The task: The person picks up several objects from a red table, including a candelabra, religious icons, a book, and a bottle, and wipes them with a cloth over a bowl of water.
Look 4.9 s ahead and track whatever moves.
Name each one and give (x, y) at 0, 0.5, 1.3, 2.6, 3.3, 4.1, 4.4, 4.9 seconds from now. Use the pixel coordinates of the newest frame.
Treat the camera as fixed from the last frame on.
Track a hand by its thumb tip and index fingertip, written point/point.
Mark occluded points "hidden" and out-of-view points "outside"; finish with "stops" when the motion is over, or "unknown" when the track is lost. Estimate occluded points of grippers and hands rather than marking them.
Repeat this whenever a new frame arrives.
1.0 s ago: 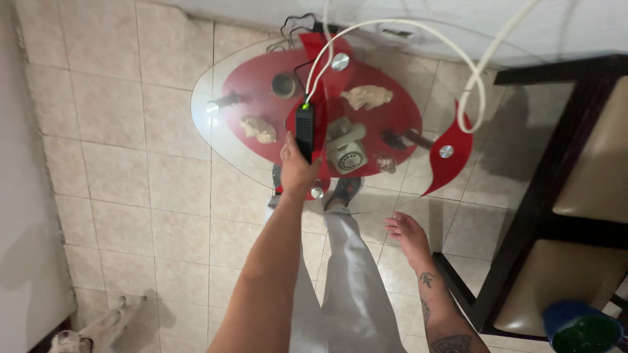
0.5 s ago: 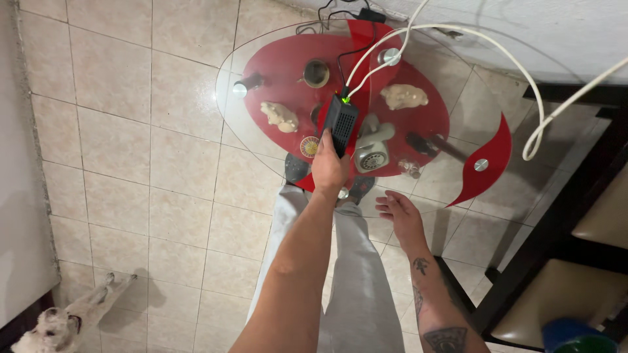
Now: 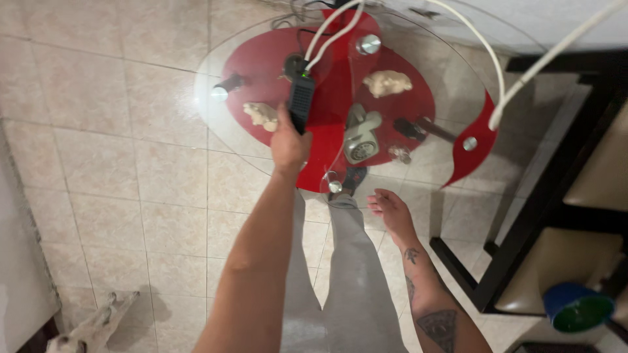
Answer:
glass bottle with a model ship inside: (399, 154) (399, 154) (399, 154) (426, 235) outside outside outside outside
left hand: (306, 135)/(281, 102) (372, 220)/(371, 204) (411, 209)/(406, 191) (443, 251)/(445, 226) outside outside outside outside
right hand: (381, 197)/(374, 192) (424, 239)/(419, 234) (439, 225)/(443, 214) (449, 245)/(454, 235) outside outside outside outside

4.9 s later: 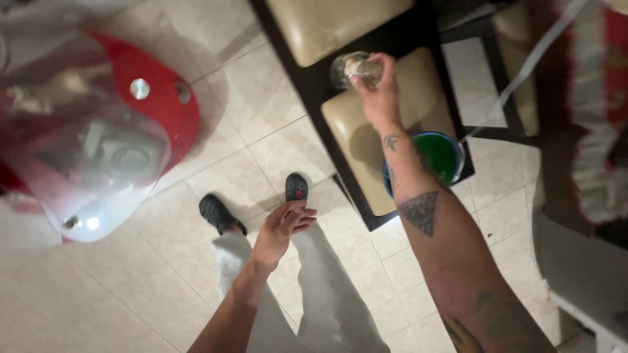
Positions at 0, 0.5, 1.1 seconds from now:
glass bottle with a model ship inside: (354, 71) (344, 84) (343, 88)
left hand: (297, 211)/(305, 205) (289, 212)/(296, 206) (270, 239)/(270, 227)
right hand: (353, 82)/(370, 63) (342, 92)/(354, 74) (354, 141)/(370, 122)

